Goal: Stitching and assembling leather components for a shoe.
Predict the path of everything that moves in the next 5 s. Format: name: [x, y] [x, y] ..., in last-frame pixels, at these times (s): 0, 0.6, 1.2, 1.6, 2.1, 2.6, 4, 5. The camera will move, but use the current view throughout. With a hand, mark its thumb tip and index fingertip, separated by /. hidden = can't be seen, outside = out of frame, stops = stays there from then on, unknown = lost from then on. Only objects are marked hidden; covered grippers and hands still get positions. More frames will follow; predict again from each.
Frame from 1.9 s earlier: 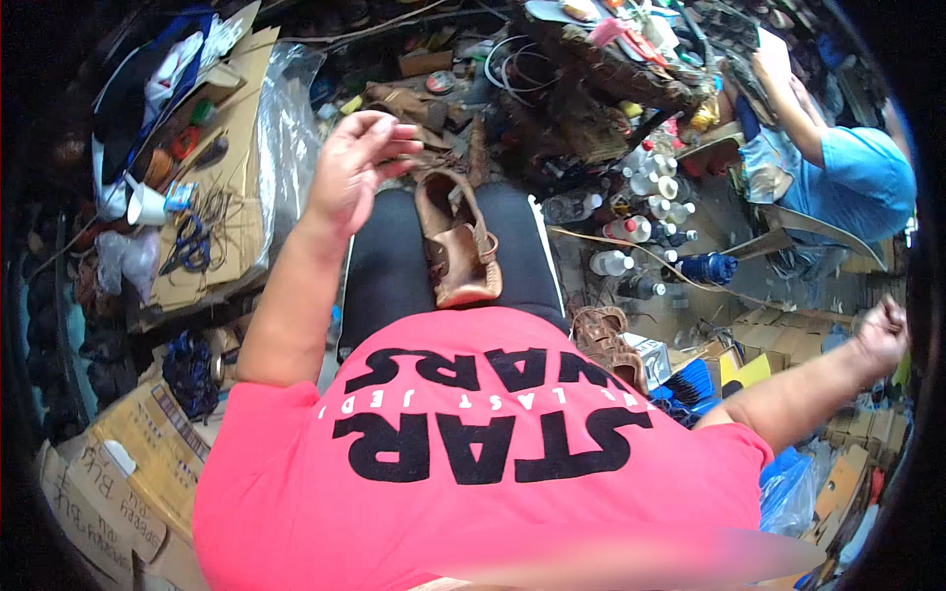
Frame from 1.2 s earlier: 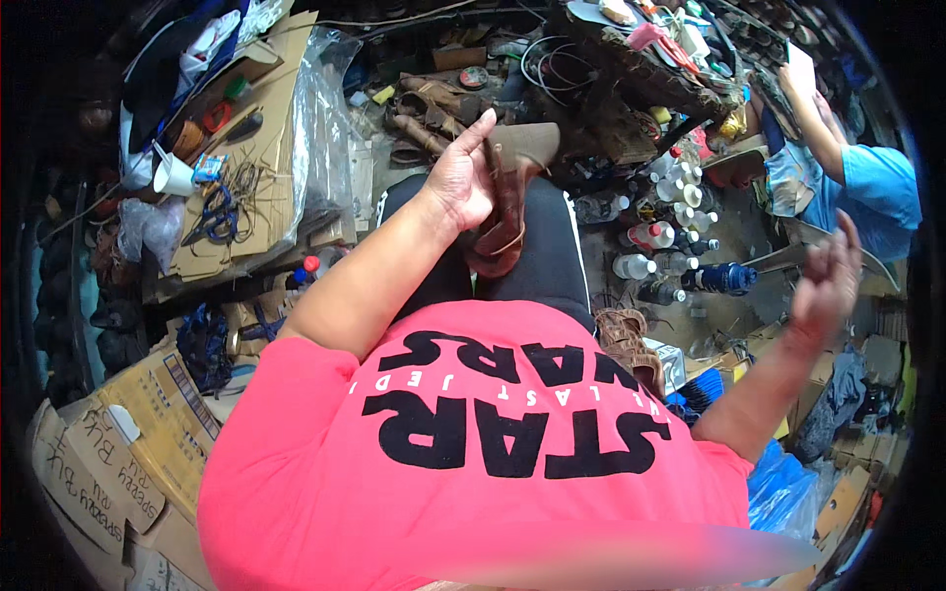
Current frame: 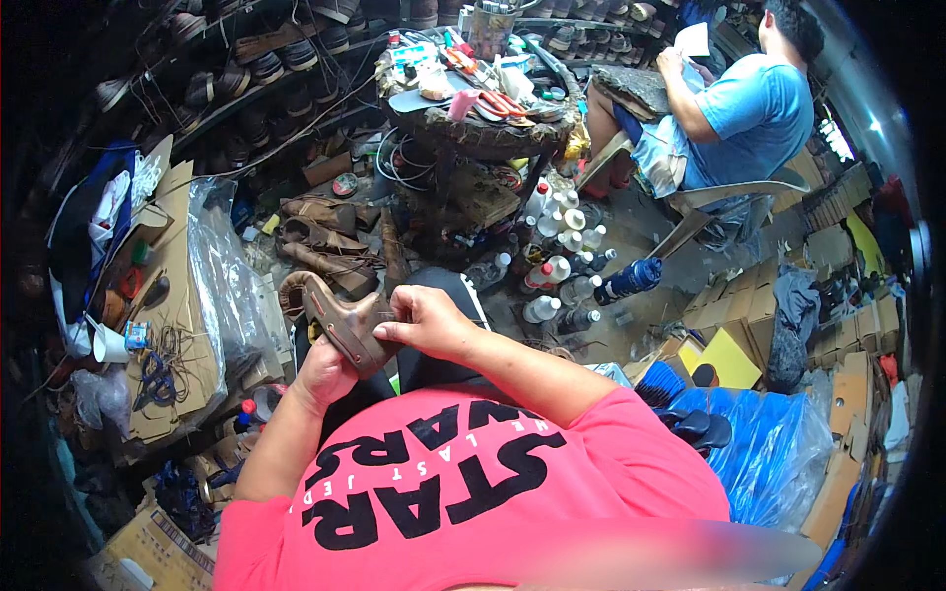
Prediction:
brown leather shoe upper: [346, 321] [360, 309] [369, 314] [368, 306] [363, 300] [376, 299] [389, 342] [379, 341]
left hand: [357, 327]/[381, 298] [381, 306]/[397, 307] [367, 335]/[393, 290] [407, 374]/[410, 305] [404, 362]/[402, 284] [389, 347]/[388, 285] [360, 306]/[386, 309] [345, 307]/[375, 312]
right hand: [378, 332]/[404, 323] [403, 317]/[409, 315] [423, 285]/[430, 292] [424, 304]/[412, 299] [433, 293]/[421, 299] [439, 315]/[424, 302] [395, 323]/[386, 331] [405, 332]/[398, 328]

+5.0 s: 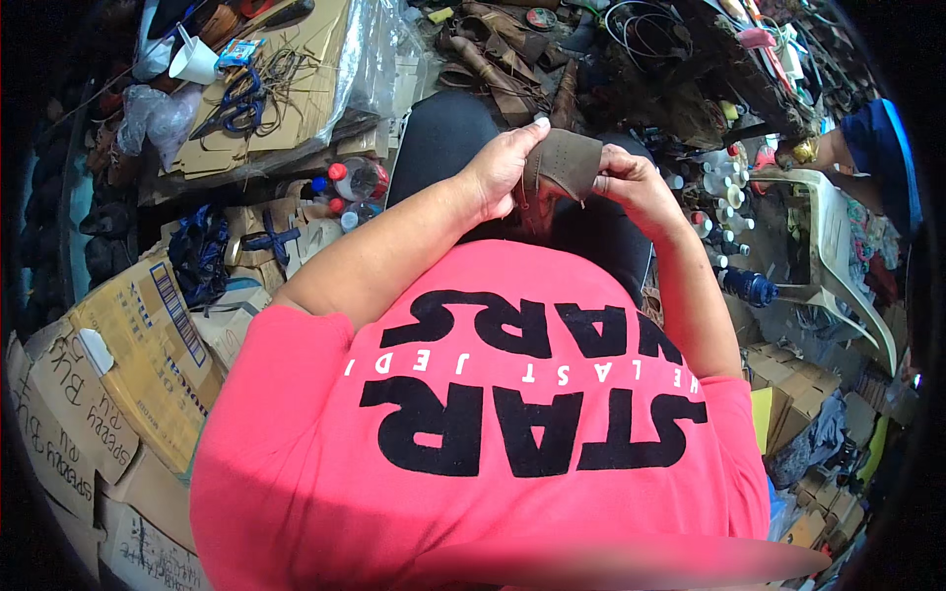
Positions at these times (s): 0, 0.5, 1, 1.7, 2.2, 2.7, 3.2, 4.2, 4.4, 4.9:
brown leather shoe upper: [556, 174] [557, 182] [557, 189] [560, 190] [565, 189] [566, 189] [566, 187] [544, 188] [539, 208] [556, 185]
tan thread with needles: hidden hidden hidden hidden hidden hidden hidden [619, 249] [621, 224] [655, 197]
left hand: [542, 118]/[569, 143] [551, 129]/[571, 150] [549, 137]/[565, 156] [553, 140]/[568, 163] [557, 142]/[573, 159] [559, 139]/[571, 160] [559, 139]/[571, 153] [540, 136]/[565, 153] [545, 141]/[560, 154] [567, 162]/[576, 159]
right hand: [586, 183]/[580, 174] [585, 194]/[566, 170] [576, 201]/[563, 189] [580, 203]/[568, 192] [584, 201]/[572, 186] [586, 202]/[572, 186] [575, 198]/[565, 183] [555, 194]/[551, 184] [548, 188]/[540, 176] [811, 163]/[796, 122]

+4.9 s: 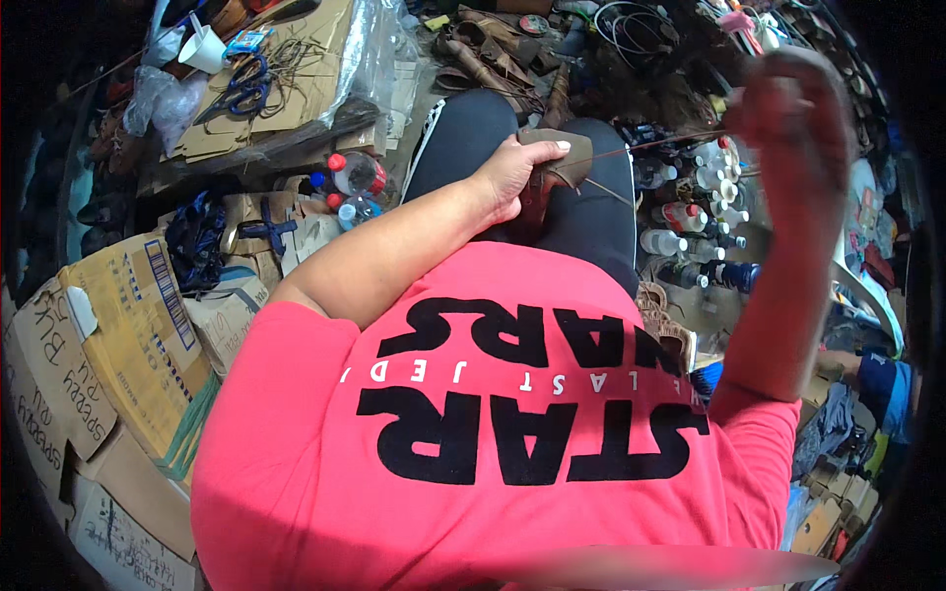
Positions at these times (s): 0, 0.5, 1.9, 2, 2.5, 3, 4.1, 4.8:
tan thread with needles: [650, 145] hidden [562, 209] [561, 210] [551, 212] [565, 208] [579, 213] [570, 206]
left hand: [564, 141]/[572, 141] [570, 167]/[572, 155] [537, 165]/[547, 162] [537, 165]/[548, 163] [534, 174]/[551, 174] [539, 170]/[558, 166] [508, 177]/[506, 165] [487, 168]/[496, 164]

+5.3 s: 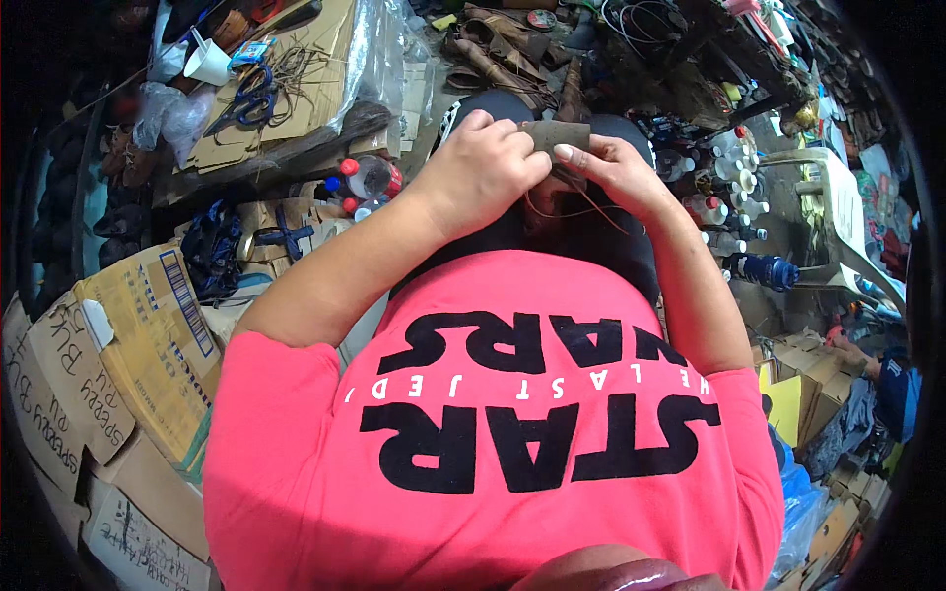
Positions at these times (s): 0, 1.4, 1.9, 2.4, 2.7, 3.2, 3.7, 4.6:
brown leather shoe upper: [557, 160] [551, 169] [566, 177] [557, 176] [550, 172] [553, 173] stops
tan thread with needles: [588, 204] [638, 162] [662, 194] [613, 185] [569, 186] [551, 183] [558, 184] [574, 187]
left hand: [522, 166]/[529, 162] [486, 132]/[496, 136] [558, 130]/[592, 146] [548, 147]/[576, 150] [541, 138]/[567, 142] [547, 131]/[569, 141] [555, 136]/[573, 145] [558, 140]/[576, 149]
right hand: [561, 148]/[550, 152] [716, 160]/[709, 165] [826, 217]/[822, 209] [641, 173]/[637, 167] [592, 172]/[588, 165] [581, 179]/[560, 162] [580, 183]/[562, 171] [590, 178]/[579, 170]

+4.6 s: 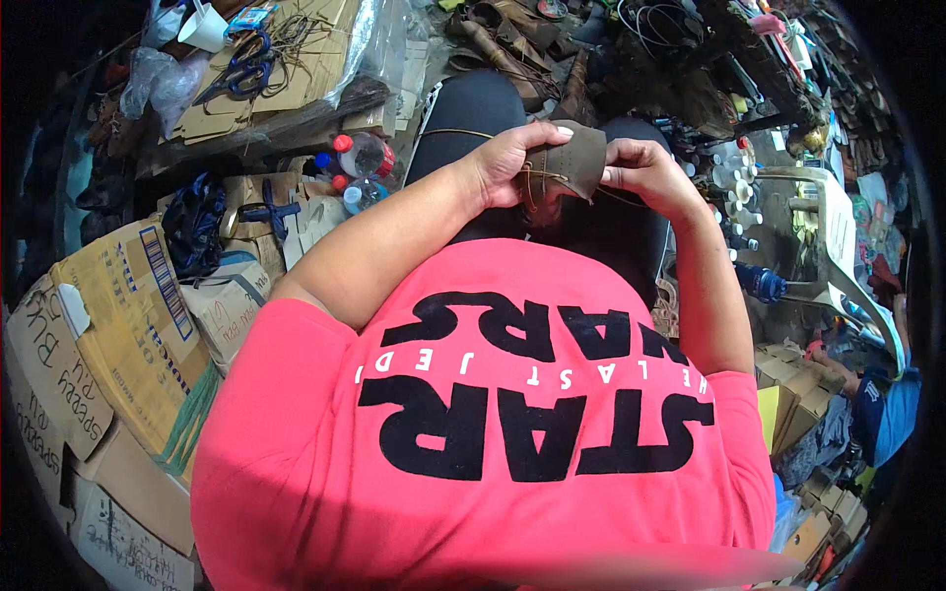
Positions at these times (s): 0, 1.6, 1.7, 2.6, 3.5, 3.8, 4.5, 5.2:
tan thread with needles: [576, 183] [638, 194] [623, 200] [540, 175] [539, 189] [550, 189] [571, 186] [563, 186]
left hand: [567, 134]/[583, 145] [497, 175]/[468, 180] [521, 110]/[504, 150] [241, 117]/[307, 84] [509, 138]/[532, 111] [531, 165]/[570, 118] [563, 167]/[587, 137] [567, 171]/[587, 139]

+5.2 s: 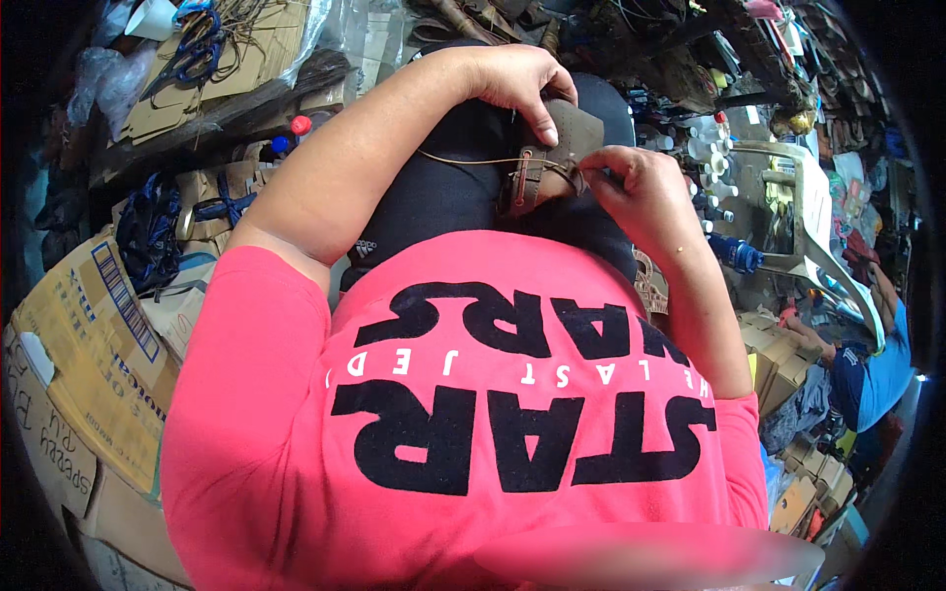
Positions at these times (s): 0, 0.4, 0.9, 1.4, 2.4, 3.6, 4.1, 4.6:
left hand: [548, 146]/[569, 112] [549, 147]/[564, 107] [557, 152]/[565, 109] [556, 150]/[562, 107] [555, 154]/[567, 109] [500, 128]/[533, 121] [520, 148]/[530, 146] [505, 152]/[527, 152]
right hand: [595, 180]/[591, 167] [588, 188]/[584, 175] [598, 190]/[596, 177] [595, 190]/[588, 174] [604, 196]/[595, 181] [593, 194]/[578, 173] [599, 180]/[574, 162] [587, 181]/[567, 166]

